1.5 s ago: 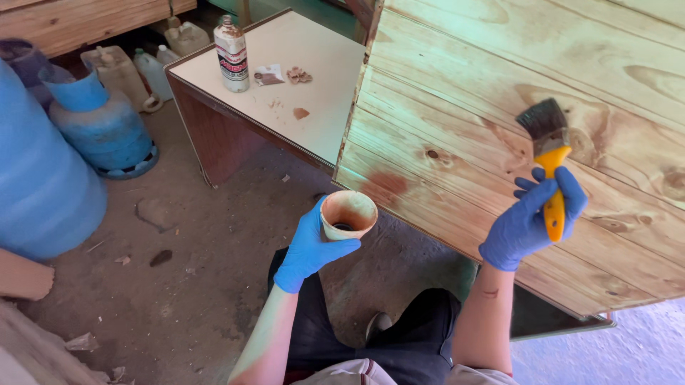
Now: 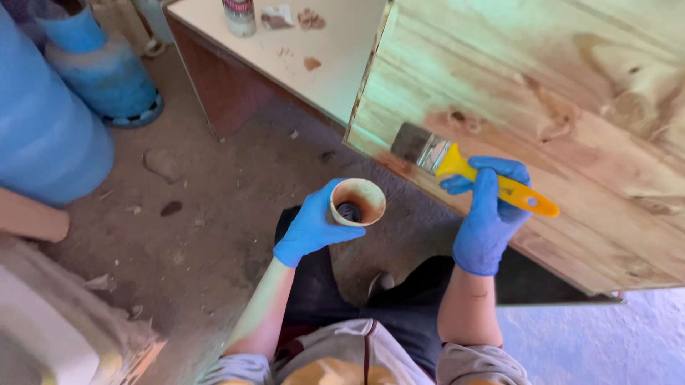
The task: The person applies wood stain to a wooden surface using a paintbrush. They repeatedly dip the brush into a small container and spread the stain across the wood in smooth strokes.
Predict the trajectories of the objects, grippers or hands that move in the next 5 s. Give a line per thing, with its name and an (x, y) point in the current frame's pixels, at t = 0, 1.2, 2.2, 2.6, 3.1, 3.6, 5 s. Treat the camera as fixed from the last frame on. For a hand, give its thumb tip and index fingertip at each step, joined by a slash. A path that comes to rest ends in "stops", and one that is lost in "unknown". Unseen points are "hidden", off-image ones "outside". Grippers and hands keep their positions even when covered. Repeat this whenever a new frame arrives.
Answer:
yellow-handled paintbrush: (455, 163) (408, 248) (417, 242) (484, 217) (622, 78) outside outside
small stained white cup: (356, 203) (387, 251) (391, 244) (415, 200) (450, 95) (441, 58) (429, 97)
left hand: (365, 230)/(358, 187) (399, 271)/(399, 228) (401, 268)/(397, 223) (421, 227)/(420, 183) (459, 129)/(452, 70) (448, 93)/(425, 32) (436, 131)/(418, 74)
right hand: (484, 167)/(489, 173) (411, 240)/(413, 246) (421, 236)/(423, 240) (488, 223)/(492, 222) outside/(656, 85) outside outside

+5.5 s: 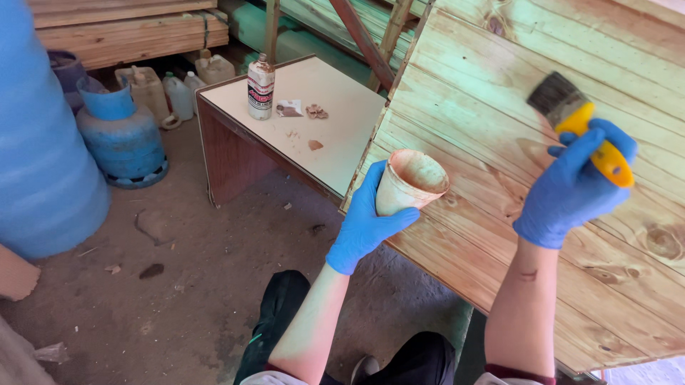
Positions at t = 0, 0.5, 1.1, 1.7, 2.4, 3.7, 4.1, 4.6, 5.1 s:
yellow-handled paintbrush: (578, 123) (508, 70) (465, 57) (505, 119) (536, 120) (446, 42) (510, 87) (463, 96) (496, 108)
small stained white cup: (411, 182) (402, 182) (387, 181) (396, 185) (402, 189) (354, 181) (363, 182) (371, 186) (372, 186)
left hand: (416, 207)/(403, 165) (409, 207)/(395, 166) (396, 206)/(380, 164) (406, 214)/(389, 169) (409, 216)/(393, 173) (362, 205)/(345, 164) (369, 207)/(354, 167) (376, 210)/(361, 168) (378, 210)/(361, 167)
right hand: (605, 132)/(592, 130) (510, 68)/(505, 68) (481, 55)/(470, 58) (514, 127)/(516, 121) (527, 123)/(523, 123) (453, 41)/(449, 48) (519, 95)/(516, 93) (473, 102)/(471, 98) (509, 117)/(504, 114)

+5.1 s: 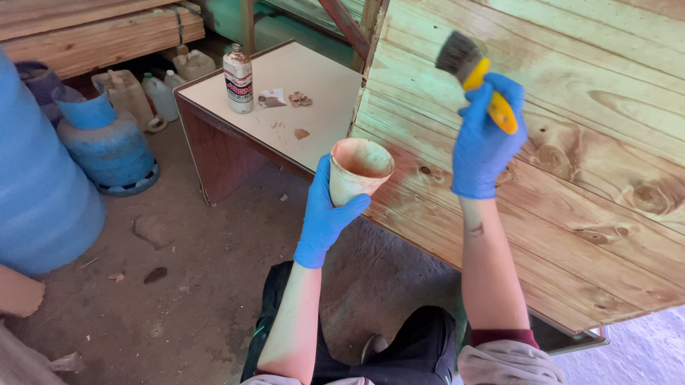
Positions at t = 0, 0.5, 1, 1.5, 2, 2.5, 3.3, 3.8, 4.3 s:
yellow-handled paintbrush: (477, 77) (617, 151) (441, 60) (450, 62) (590, 128) (666, 204) (465, 294) (476, 287) (526, 268)
small stained white cup: (360, 170) (394, 175) (370, 168) (357, 167) (401, 177) (457, 207) (442, 297) (439, 286) (441, 245)
left hand: (367, 193)/(347, 151) (398, 200)/(383, 155) (376, 193)/(361, 154) (364, 191)/(345, 151) (404, 201)/(388, 156) (460, 235)/(447, 187) (443, 319)/(443, 271) (440, 312)/(437, 265) (445, 275)/(437, 230)
right hand: (491, 85)/(486, 82) (645, 162)/(635, 161) (455, 64)/(450, 60) (462, 70)/(459, 65) (605, 143)/(606, 140) outside (472, 286)/(473, 284) (484, 288)/(482, 282) (543, 279)/(532, 268)

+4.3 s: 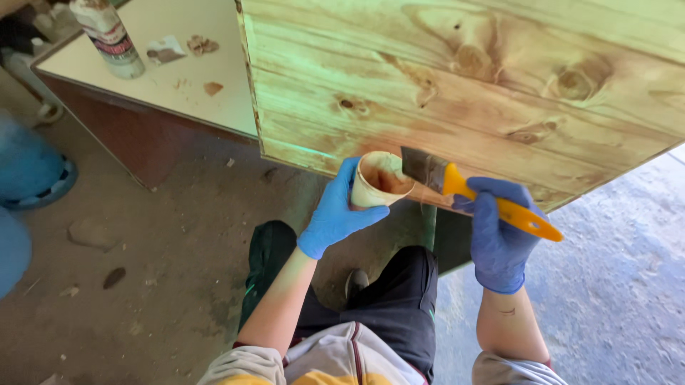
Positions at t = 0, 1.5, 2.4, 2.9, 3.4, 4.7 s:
yellow-handled paintbrush: (462, 186) outside outside (656, 35) outside outside
small stained white cup: (381, 180) (404, 109) (403, 129) (430, 137) (446, 144) (349, 130)
left hand: (390, 210)/(375, 164) (409, 139)/(399, 87) (410, 163)/(397, 109) (434, 170)/(425, 120) (449, 178)/(442, 127) (360, 159)/(340, 114)
right hand: (480, 194)/(469, 185) outside outside (646, 41)/(657, 50) outside outside

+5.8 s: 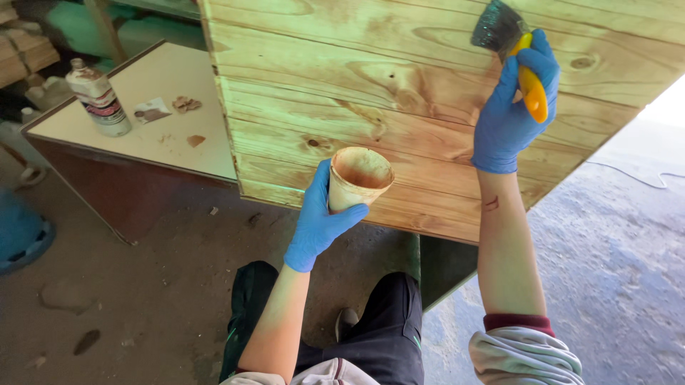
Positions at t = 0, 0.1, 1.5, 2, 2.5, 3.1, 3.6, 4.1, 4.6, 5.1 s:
yellow-handled paintbrush: (519, 51) (554, 61) (488, 64) (515, 82) (645, 117) (654, 136) (516, 87) (605, 103) outside (561, 103)
small stained white cup: (359, 179) (376, 181) (401, 189) (389, 187) (396, 192) (401, 193) (387, 190) (399, 195) (411, 197) (416, 198)
left hand: (366, 204)/(349, 163) (380, 207)/(368, 166) (405, 213)/(396, 174) (393, 211)/(383, 171) (400, 216)/(390, 176) (404, 217)/(395, 177) (392, 214)/(382, 175) (402, 219)/(392, 178) (414, 222)/(405, 181) (418, 223)/(410, 185)
right hand: (518, 60)/(518, 58) (553, 69)/(556, 65) (479, 68)/(475, 66) (515, 90)/(518, 83) (643, 119)/(647, 123) (653, 138)/(668, 138) (511, 90)/(518, 87) (605, 108)/(614, 106) outside (563, 105)/(573, 105)

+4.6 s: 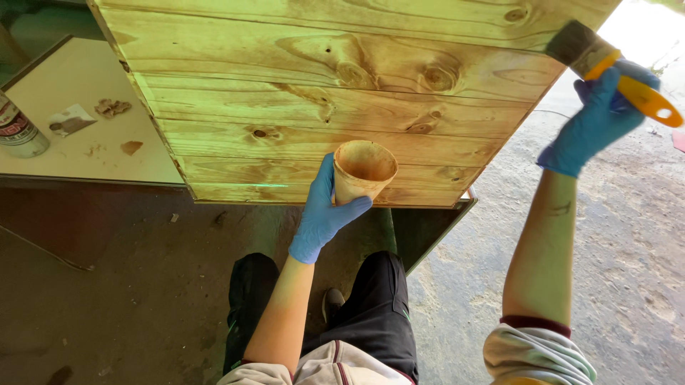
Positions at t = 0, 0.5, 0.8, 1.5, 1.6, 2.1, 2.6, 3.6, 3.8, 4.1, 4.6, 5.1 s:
yellow-handled paintbrush: (608, 70) (494, 53) (538, 57) (622, 89) (589, 100) (401, 213) (346, 268) (339, 262) (345, 254) (357, 219) (343, 183) (351, 187)
small stained white cup: (363, 171) (368, 172) (361, 172) (363, 176) (359, 182) (324, 239) (316, 276) (318, 269) (317, 255) (308, 221) (282, 197) (281, 203)
left hand: (369, 197)/(355, 156) (374, 196)/(360, 159) (368, 196)/(354, 159) (368, 199)/(355, 161) (366, 206)/(353, 169) (333, 265)/(320, 225) (323, 294)/(310, 254) (327, 290)/(313, 252) (325, 277)/(309, 241) (316, 245)/(301, 207) (291, 221)/(270, 178) (293, 223)/(272, 184)
right hand: (613, 64)/(626, 62) (496, 55)/(506, 54) (539, 59)/(551, 56) (633, 88)/(637, 90) (604, 99)/(607, 101) (400, 214)/(409, 205) (338, 275)/(339, 262) (339, 268)/(332, 260) (341, 259)/(339, 253) (354, 224)/(357, 217) (358, 184)/(347, 178) (380, 186)/(361, 187)

